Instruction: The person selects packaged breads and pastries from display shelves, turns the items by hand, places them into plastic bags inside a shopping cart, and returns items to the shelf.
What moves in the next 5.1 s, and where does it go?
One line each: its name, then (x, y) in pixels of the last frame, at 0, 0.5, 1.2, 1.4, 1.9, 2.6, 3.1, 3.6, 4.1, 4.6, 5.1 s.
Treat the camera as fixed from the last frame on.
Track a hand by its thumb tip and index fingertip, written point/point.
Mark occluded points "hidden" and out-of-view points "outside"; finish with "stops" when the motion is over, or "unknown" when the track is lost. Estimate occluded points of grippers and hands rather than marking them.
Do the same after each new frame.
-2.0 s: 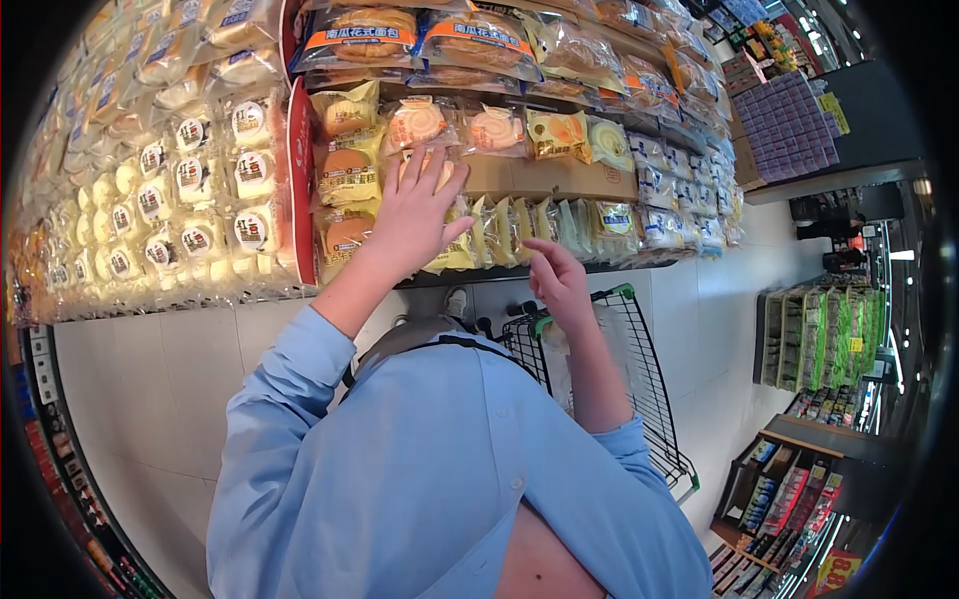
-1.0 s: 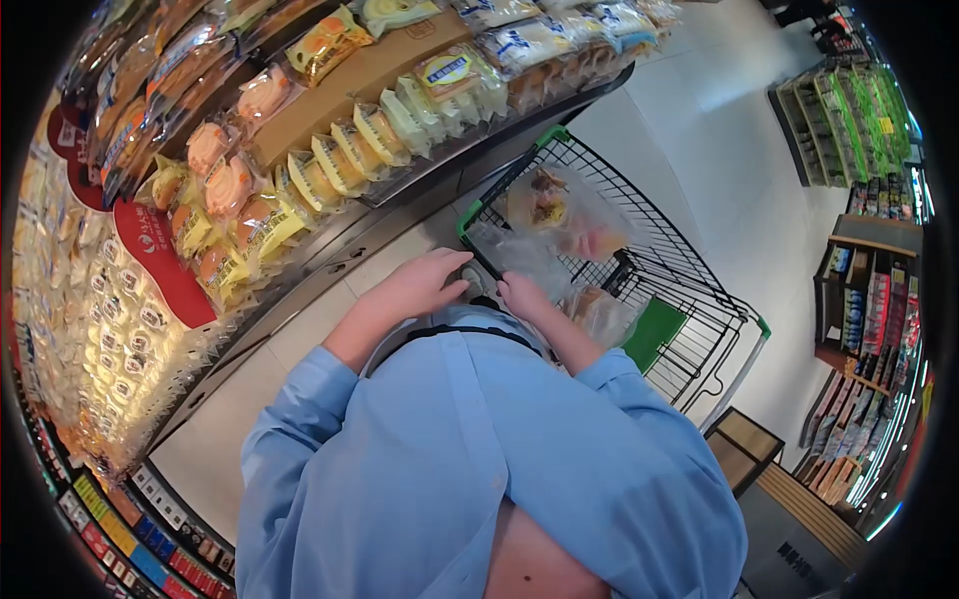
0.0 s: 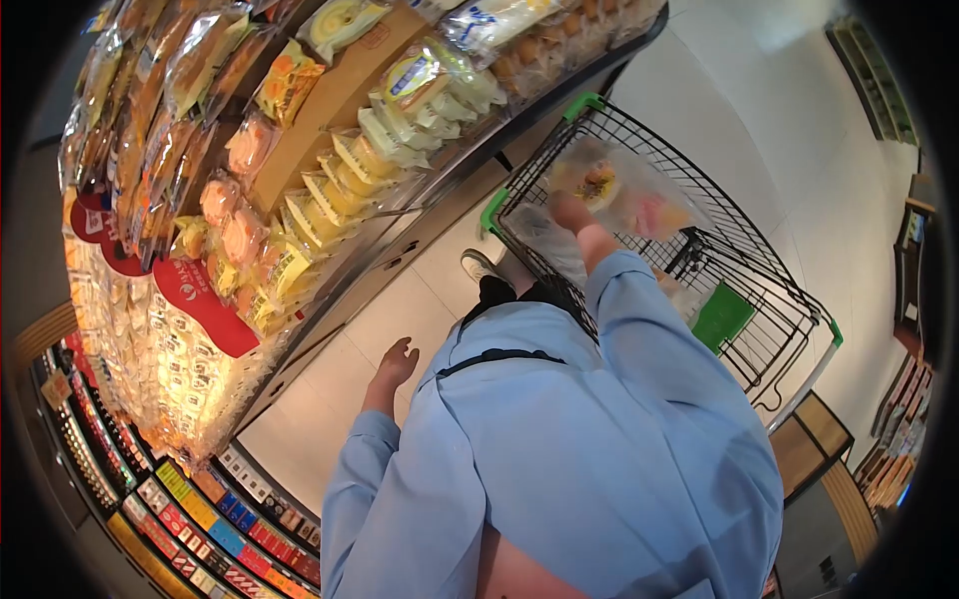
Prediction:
round cake in yellow wrapper: hidden (574, 176) (563, 190) (499, 263) (461, 277) (438, 282) (379, 261) (356, 262) (345, 184) (313, 202) (316, 205)
left hand: (416, 350)/(406, 337) (417, 336)/(408, 324) (476, 272)/(486, 257) (435, 235)/(504, 243) (438, 299)/(425, 233) (362, 282)/(389, 269) (299, 298)/(323, 273) (275, 298)/(290, 269) (278, 302)/(267, 258) (281, 300)/(252, 260) (342, 237)/(309, 189)
right hand: (550, 205)/(550, 203) (567, 186)/(567, 192) (592, 200)/(593, 209) (529, 296)/(536, 294) (499, 260)/(508, 222) (432, 274)/(422, 259) (356, 253)/(351, 247) (318, 252)/(319, 241) (320, 177)/(318, 178) (313, 196)/(322, 181) (406, 181)/(406, 166)

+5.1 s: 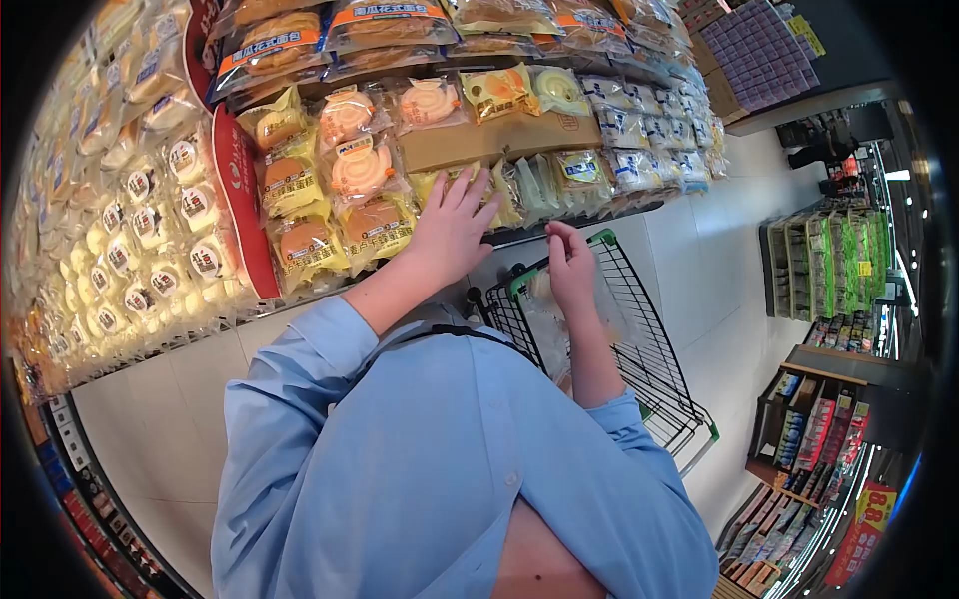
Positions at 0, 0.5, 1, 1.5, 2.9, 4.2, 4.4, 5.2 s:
round cake in yellow wrapper: hidden hidden hidden (587, 294) (588, 292) (500, 339) (498, 329) (560, 332)
translucent plastic bag of assorted pastries: (542, 304) (542, 304) (542, 304) (553, 275) (556, 283) (572, 282) stops
left hand: (488, 247)/(501, 194) (528, 273)/(556, 233) (537, 347)/(541, 321) (531, 352)/(542, 334) (535, 352)/(547, 335) (461, 333)/(483, 341) (453, 328)/(474, 331) (555, 338)/(552, 309)
right hand: (554, 238)/(551, 227) (528, 343)/(535, 336) (552, 346)/(549, 343) (591, 305)/(587, 303) (596, 300)/(592, 295) (535, 333)/(523, 345) (538, 326)/(522, 328) (595, 352)/(579, 334)

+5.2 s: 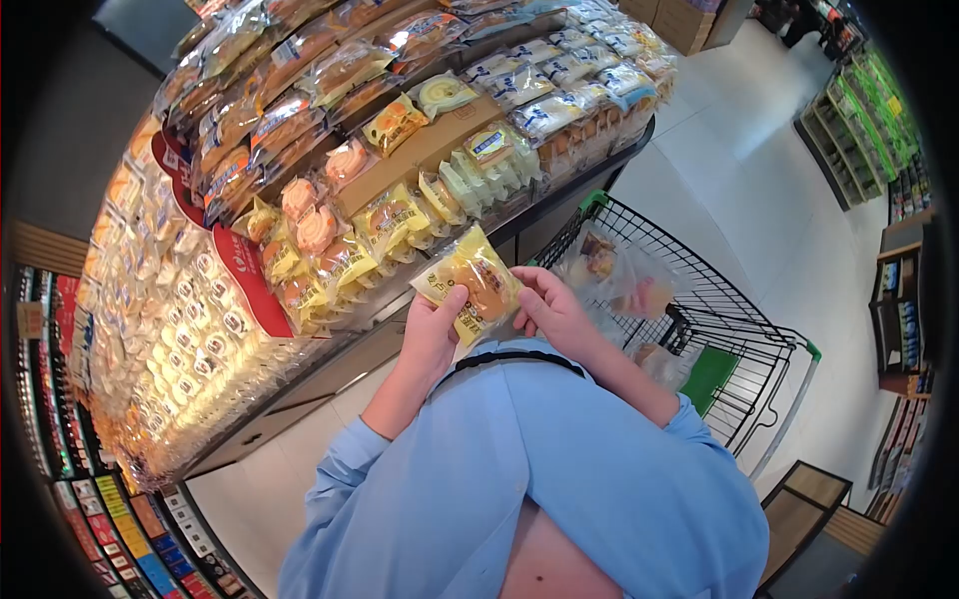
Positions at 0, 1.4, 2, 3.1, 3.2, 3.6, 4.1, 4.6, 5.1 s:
round cake in yellow wrapper: (472, 285) (478, 246) (445, 191) (453, 178) (449, 186) stops
translucent plastic bag of assorted pastries: (595, 259) (595, 259) (595, 259) (595, 259) (595, 259) (595, 259) (595, 252) (601, 280) (592, 289)
left hand: (462, 290)/(463, 268) (446, 230)/(464, 233) (402, 165)/(412, 161) (463, 190)/(453, 149) (467, 189)/(458, 144) (588, 269)/(597, 240) (587, 284)/(584, 277) (590, 324)/(594, 317) (579, 336)/(591, 328)
right hand: (519, 292)/(508, 283) (508, 212)/(497, 215) (462, 177)/(455, 182) (541, 244)/(540, 239) (557, 267)/(558, 264) (573, 336)/(575, 324) (606, 369)/(607, 363) (622, 280)/(618, 279) (579, 296)/(574, 294)

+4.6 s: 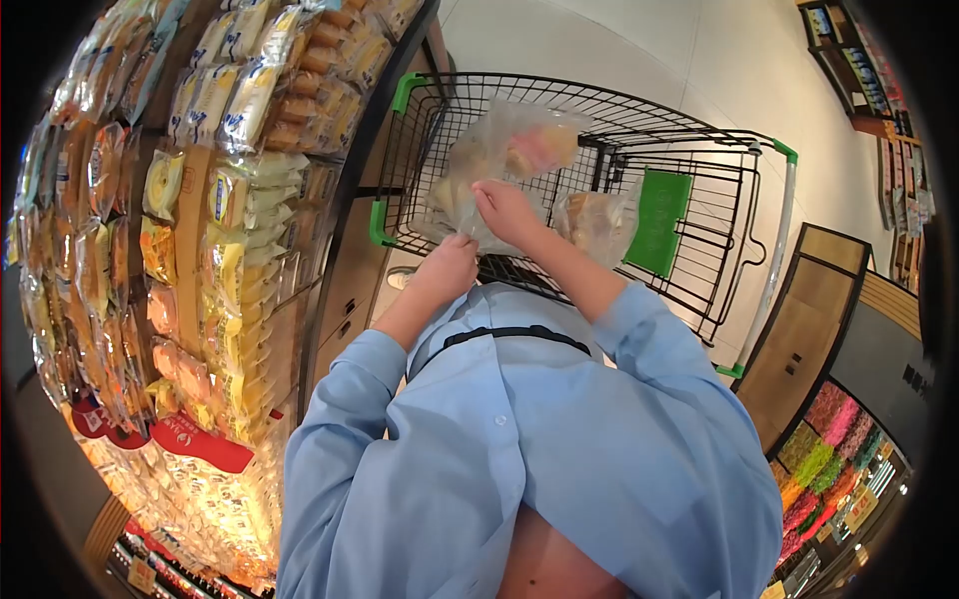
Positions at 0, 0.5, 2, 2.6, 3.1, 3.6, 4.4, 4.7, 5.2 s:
brown pastry in clear wrapper with blue label: hidden hidden (520, 164) (467, 222) (424, 255) (408, 243) (288, 292) (225, 308) (191, 263)
translucent plastic bag of assorted pastries: (468, 187) (463, 201) (478, 211) (465, 208) (465, 208) (465, 208) hidden hidden hidden
left hand: (471, 263)/(474, 248) (464, 289)/(474, 269) (446, 268)/(451, 246) (436, 255)/(445, 235) (394, 294)/(398, 254) (374, 271)/(391, 271) (246, 334)/(247, 307) (206, 363)/(199, 341) (187, 332)/(179, 308)
right hand: (477, 194)/(474, 191) (452, 222)/(448, 221) (515, 202)/(525, 198) (511, 200)/(508, 206) (444, 216)/(419, 231) (430, 216)/(402, 220) (256, 263)/(256, 268) (214, 321)/(212, 289) (177, 255)/(172, 223)

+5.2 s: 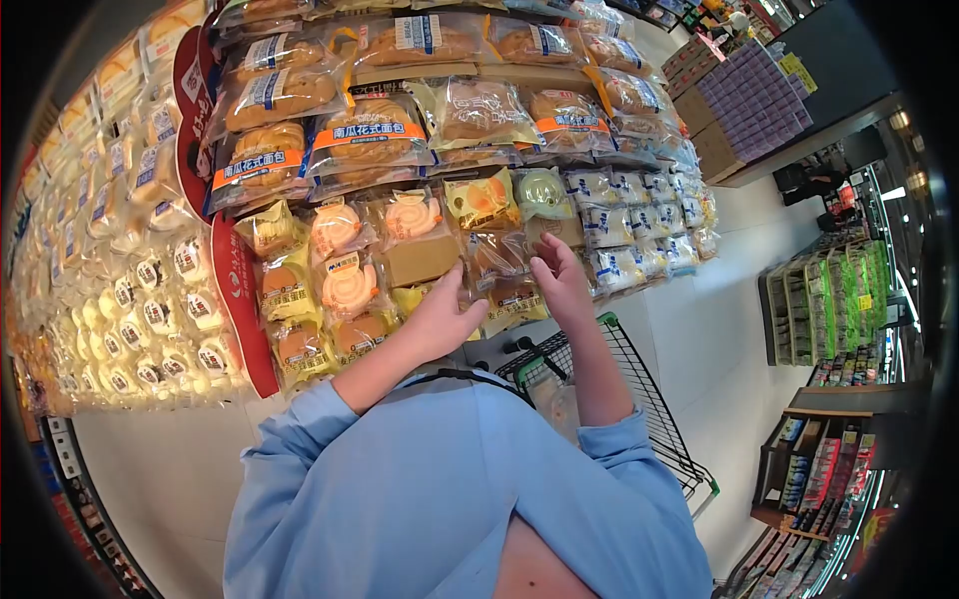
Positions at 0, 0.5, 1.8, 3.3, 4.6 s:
translucent plastic bag of assorted pastries: hidden hidden (584, 420) (609, 440) hidden
left hand: (483, 303)/(460, 261) (495, 309)/(476, 258) (564, 423)/(567, 402) (613, 457)/(625, 443) (598, 424)/(596, 406)
right hand: (534, 261)/(542, 236) (553, 278)/(550, 257) (580, 446)/(577, 443) (597, 412)/(599, 407) (635, 416)/(625, 414)

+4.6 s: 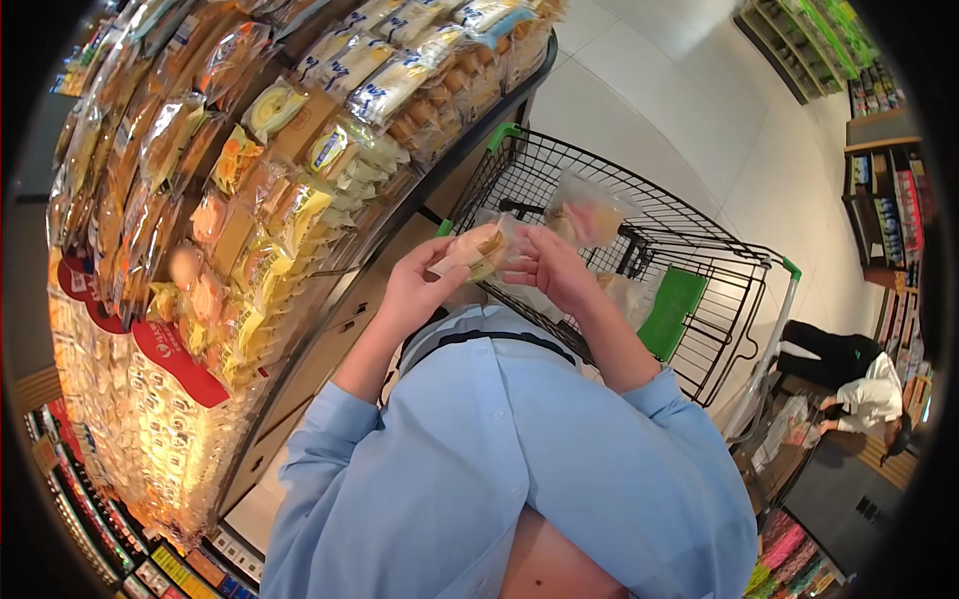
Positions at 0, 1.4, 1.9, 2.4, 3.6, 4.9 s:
orange swirl cake in clear wrapper: (478, 249) (421, 256) (349, 251) (241, 246) (232, 250) (232, 250)
translucent plastic bag of assorted pastries: hidden hidden hidden hidden (367, 240) (577, 265)
left hand: (464, 270)/(463, 248) (381, 284)/(397, 269) (299, 288)/(317, 286) (214, 294)/(218, 278) (296, 273)/(292, 235) (570, 309)/(588, 289)
right hand: (533, 230)/(521, 234) (442, 239)/(417, 240) (340, 224)/(335, 229) (230, 249)/(234, 221) (530, 196)/(526, 206) (527, 269)/(532, 254)

